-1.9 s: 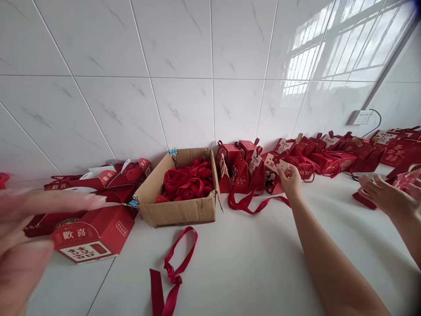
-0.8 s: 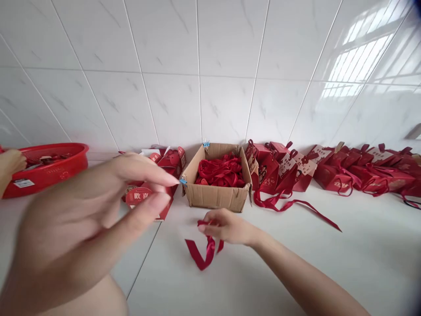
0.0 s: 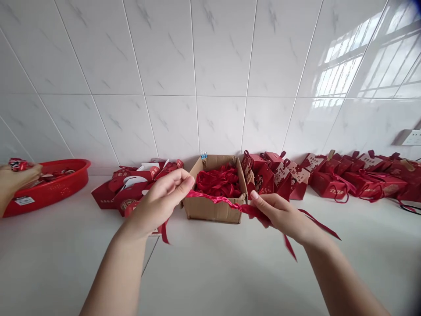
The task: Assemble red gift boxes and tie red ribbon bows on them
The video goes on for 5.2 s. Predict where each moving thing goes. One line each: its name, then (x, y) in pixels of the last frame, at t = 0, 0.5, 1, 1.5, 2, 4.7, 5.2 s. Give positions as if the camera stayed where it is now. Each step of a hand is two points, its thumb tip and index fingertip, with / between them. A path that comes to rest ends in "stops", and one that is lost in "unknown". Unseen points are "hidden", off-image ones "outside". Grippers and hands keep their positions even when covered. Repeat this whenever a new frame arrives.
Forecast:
red satin ribbon: (224, 201) (228, 193) (231, 198) (234, 197) (236, 191) (303, 203) (302, 216)
left hand: (196, 181)/(187, 192) (194, 178)/(192, 181) (201, 199)/(192, 209) (199, 195)/(190, 208) (192, 194)/(195, 197) unknown
right hand: (249, 196)/(262, 219) (264, 195)/(277, 207) (272, 195)/(282, 206) (280, 192)/(287, 203) (283, 183)/(300, 202) (287, 222)/(278, 221) unknown

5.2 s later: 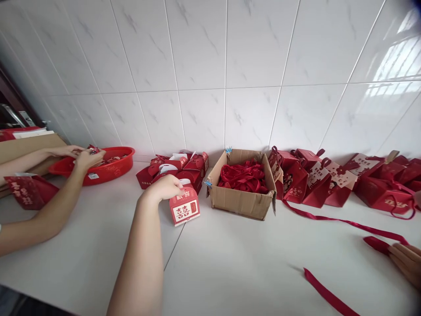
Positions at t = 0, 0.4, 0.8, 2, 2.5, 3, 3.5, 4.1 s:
red satin ribbon: (345, 219) (344, 232) (343, 263) (342, 268) (339, 267) (336, 268) (314, 305) (322, 314)
red gift box with white interior: hidden (211, 225) (252, 243) (254, 245) (254, 245) (254, 245) (249, 244) (257, 236)

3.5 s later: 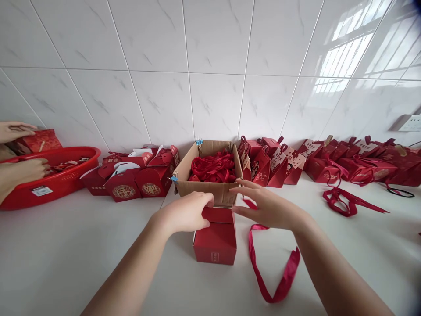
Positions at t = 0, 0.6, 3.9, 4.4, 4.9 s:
red satin ribbon: (263, 288) (263, 299) stops
red gift box with white interior: (215, 237) (218, 229) (244, 266) (225, 236) (224, 241)
left hand: (208, 224)/(210, 214) (211, 195)/(199, 208) (233, 229)/(238, 246) (214, 185)/(208, 201) (235, 184)/(220, 210)

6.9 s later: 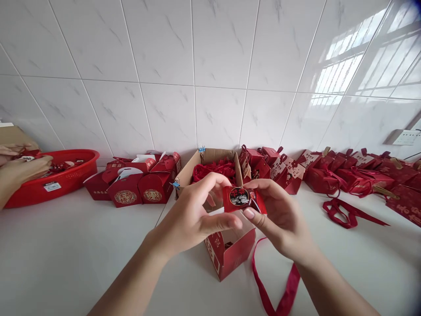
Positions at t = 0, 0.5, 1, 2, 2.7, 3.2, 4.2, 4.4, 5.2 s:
red and black wrapped candy: (241, 198) (238, 198) (246, 210) (243, 227) (248, 206) (240, 210) (243, 213) (240, 211) (238, 208)
left hand: (246, 223)/(232, 193) (231, 188)/(223, 211) (238, 194)/(222, 221) (243, 204)/(216, 228) (231, 188)/(227, 224) (233, 189)/(224, 220) (233, 189)/(225, 226) (234, 188)/(221, 223) (236, 189)/(212, 210)
right hand: (244, 210)/(245, 191) (238, 232)/(243, 185) (254, 207)/(261, 236) (244, 239)/(269, 262) (254, 211)/(259, 247) (244, 229)/(251, 245) (248, 216)/(253, 246) (245, 219)/(249, 247) (231, 218)/(227, 203)

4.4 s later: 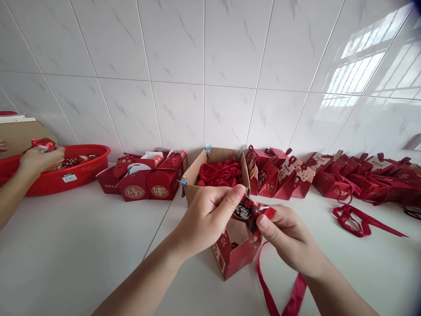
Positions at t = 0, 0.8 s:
left hand: (245, 188)/(230, 221) (246, 188)/(220, 208)
right hand: (256, 220)/(258, 248) (239, 217)/(235, 202)

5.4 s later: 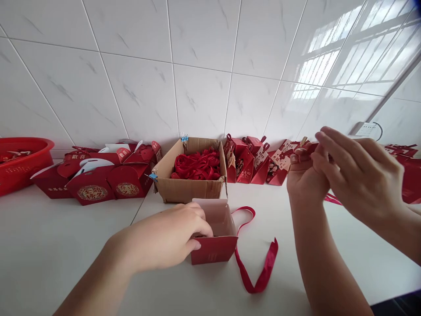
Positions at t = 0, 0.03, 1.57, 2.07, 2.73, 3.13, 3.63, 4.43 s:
red gift box with white interior: (213, 233) (213, 233) (215, 232) (215, 231) (213, 235) (206, 210) (202, 174) (177, 226)
right hand: (340, 148)/(332, 150) (338, 147)/(337, 147) (233, 214)/(226, 222) (232, 214)/(226, 222) (239, 216)/(230, 223) (253, 206)/(241, 210) (239, 181)/(229, 184) (214, 314)/(168, 271)

